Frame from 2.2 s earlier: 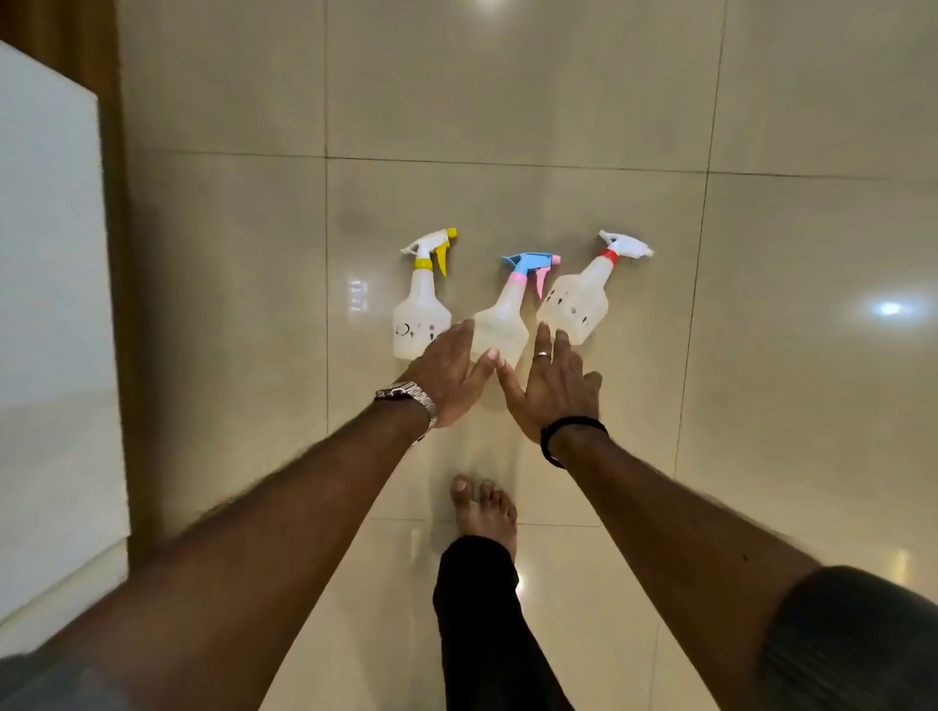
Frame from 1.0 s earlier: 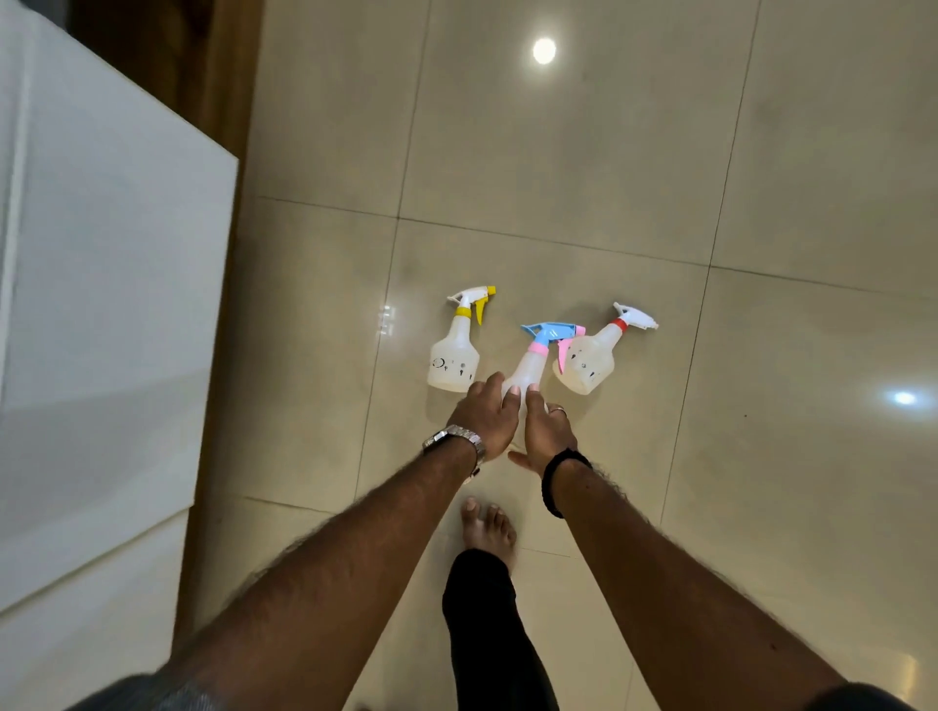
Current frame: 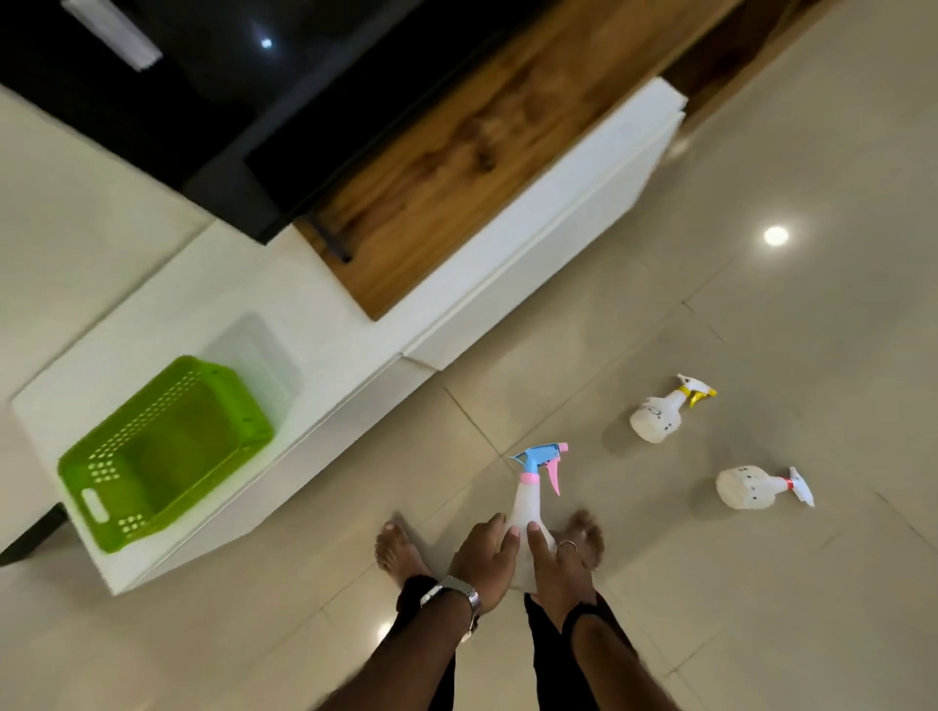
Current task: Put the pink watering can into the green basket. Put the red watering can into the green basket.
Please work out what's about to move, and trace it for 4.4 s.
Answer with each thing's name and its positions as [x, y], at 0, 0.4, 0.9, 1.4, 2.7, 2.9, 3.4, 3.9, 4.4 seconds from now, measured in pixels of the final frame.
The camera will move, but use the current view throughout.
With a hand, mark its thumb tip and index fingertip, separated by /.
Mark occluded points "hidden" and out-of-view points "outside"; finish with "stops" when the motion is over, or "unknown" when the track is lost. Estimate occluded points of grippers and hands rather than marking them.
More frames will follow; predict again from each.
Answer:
spray bottle with blue and pink head: [528, 507] [359, 494] [141, 482] [106, 449] [133, 453] stops
left hand: [512, 528]/[506, 522] [328, 525]/[336, 505] [68, 535]/[83, 501] [69, 499]/[50, 474] [138, 519]/[136, 493] [226, 479]/[226, 453] [466, 474]/[473, 438] [725, 461]/[728, 424] [771, 470]/[772, 448]
right hand: [530, 526]/[535, 546] [353, 515]/[375, 508] [96, 504]/[143, 475] [48, 494]/[75, 437] [160, 499]/[160, 449] [250, 483]/[249, 429] [557, 490]/[577, 441] [775, 524]/[808, 501] [786, 515]/[802, 523]

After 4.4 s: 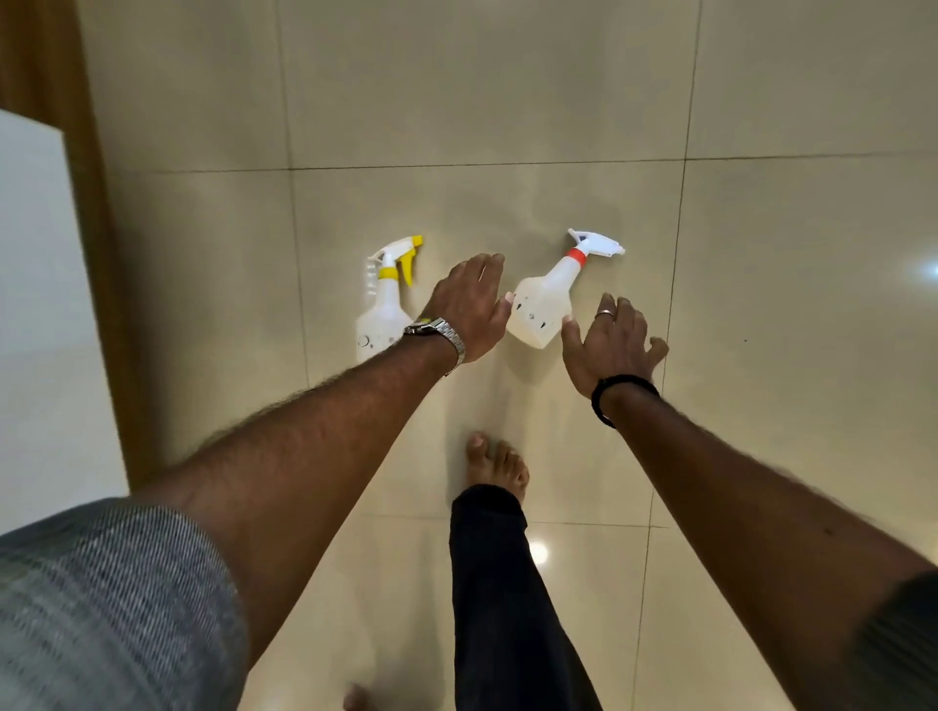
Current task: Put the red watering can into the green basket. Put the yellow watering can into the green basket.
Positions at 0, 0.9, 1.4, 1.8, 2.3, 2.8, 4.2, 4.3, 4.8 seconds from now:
spray bottle with white head and red collar: [551, 295] [545, 278] [270, 292] outside outside outside outside stops
left hand: [506, 296]/[494, 259] [516, 285]/[513, 302] [223, 361]/[233, 302] outside outside outside outside outside outside
right hand: [574, 321]/[609, 301] [538, 285]/[544, 304] [237, 369]/[291, 298] outside outside outside outside outside outside

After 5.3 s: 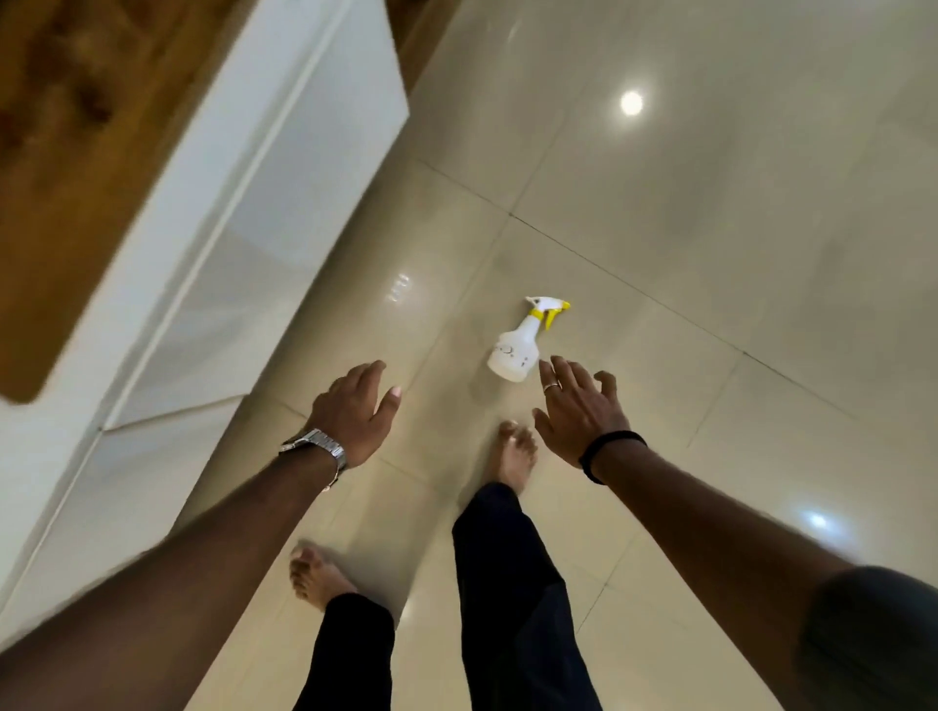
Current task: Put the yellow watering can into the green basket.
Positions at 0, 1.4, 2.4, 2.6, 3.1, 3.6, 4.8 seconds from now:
spray bottle with yellow trigger and collar: [522, 343] [563, 292] outside outside outside outside outside
left hand: [404, 387]/[391, 365] [565, 293]/[562, 307] outside outside outside outside outside
right hand: [543, 404]/[554, 359] [574, 295]/[567, 310] outside outside outside outside outside

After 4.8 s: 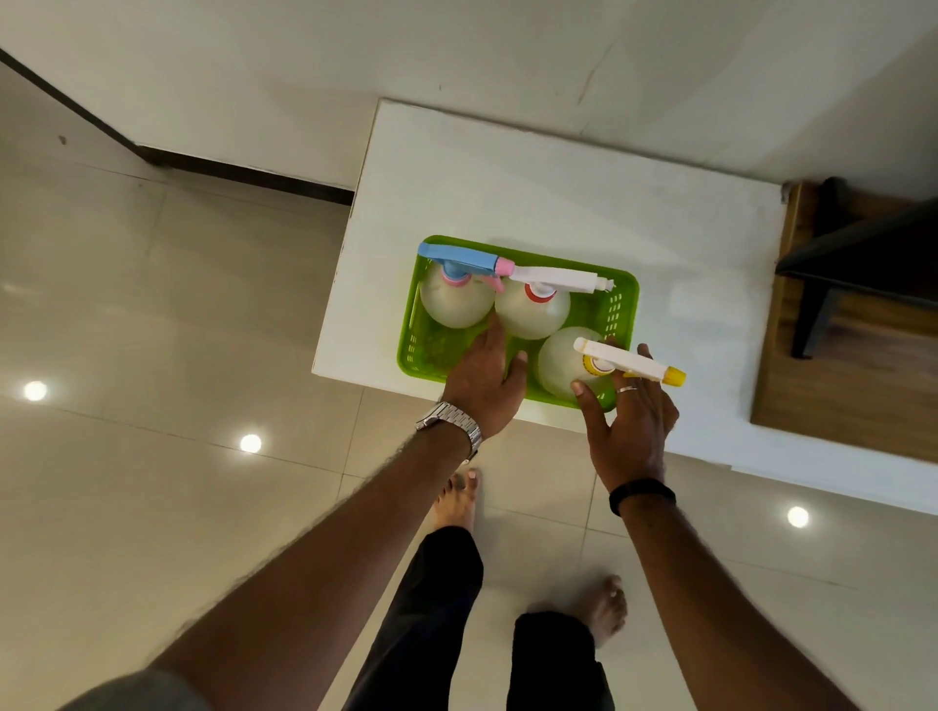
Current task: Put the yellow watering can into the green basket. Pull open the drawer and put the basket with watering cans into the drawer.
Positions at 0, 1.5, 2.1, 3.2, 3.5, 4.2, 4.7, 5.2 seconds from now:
spray bottle with blue and pink head: [457, 287] [457, 287] [457, 287] [457, 287] [457, 287] [457, 287] [455, 302] [400, 474]
spray bottle with white head and red collar: [533, 302] [533, 302] [533, 302] [533, 302] [533, 302] [533, 302] [531, 320] [480, 496]
spray bottle with yellow trigger and collar: [582, 364] [590, 344] [590, 344] [590, 344] [590, 344] [590, 344] [584, 372] [527, 561]
green plastic basket: [517, 323] [517, 323] [517, 323] [517, 323] [517, 323] [518, 325] [514, 346] [461, 518]
white drawer: hidden [523, 429] [512, 441] [493, 548] stops
left hand: [522, 353]/[502, 306] [347, 389]/[319, 380] [451, 490]/[446, 426] [423, 703]/[413, 614] [415, 679]/[404, 597] [400, 298]/[421, 306] [402, 319]/[428, 326] [348, 489]/[381, 480]
right hand: [581, 387]/[597, 368] [535, 478]/[550, 444] [506, 480]/[545, 439] [474, 688]/[517, 628] [479, 681]/[519, 623] [642, 338]/[610, 344] [616, 365]/[588, 373] [559, 563]/[545, 548]

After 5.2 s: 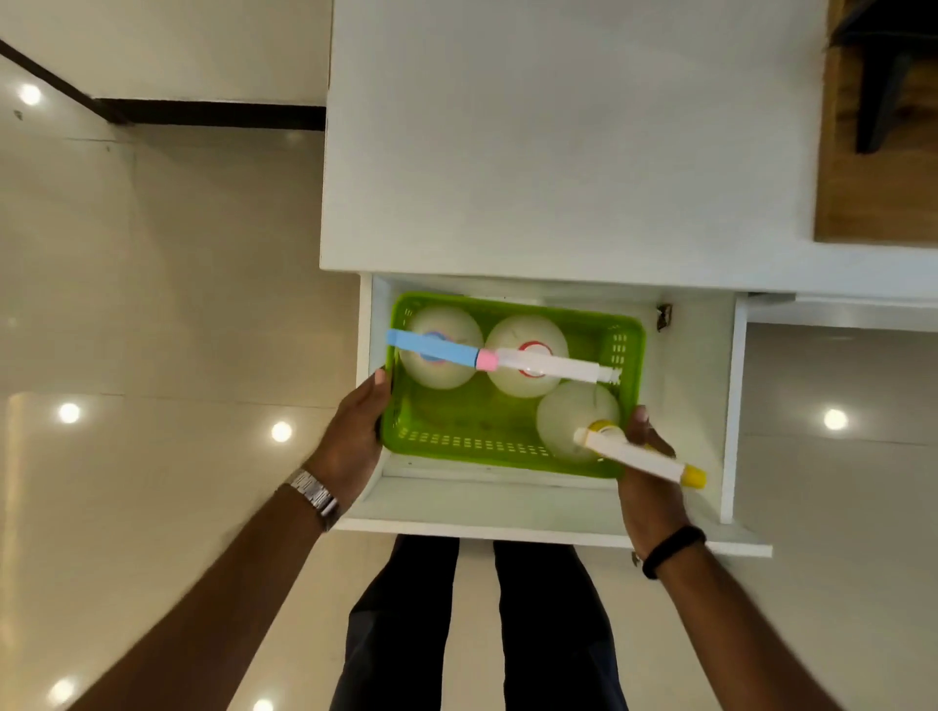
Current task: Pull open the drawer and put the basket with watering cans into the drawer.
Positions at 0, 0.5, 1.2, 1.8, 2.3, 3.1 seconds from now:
spray bottle with blue and pink head: [438, 347] [448, 414] [454, 409] [455, 416] [455, 416] [462, 302]
spray bottle with white head and red collar: [529, 356] [507, 410] [506, 411] [509, 419] [509, 419] [516, 303]
spray bottle with yellow trigger and collar: [588, 427] [557, 449] [544, 453] [546, 458] [546, 458] [553, 339]
green plastic basket: [511, 386] [501, 427] [499, 429] [500, 436] [500, 436] [505, 328]
white drawer: [548, 418] [548, 418] [548, 418] [548, 418] [550, 422] [556, 348]
left hand: [386, 374]/[419, 362] [424, 434]/[441, 426] [418, 408]/[449, 414] [406, 492]/[428, 485] [409, 502]/[441, 499] [402, 346]/[439, 380]
right hand: [625, 418]/[605, 412] [584, 435]/[580, 417] [572, 442]/[572, 428] [623, 493]/[609, 484] [605, 508]/[567, 510] [628, 362]/[589, 378]

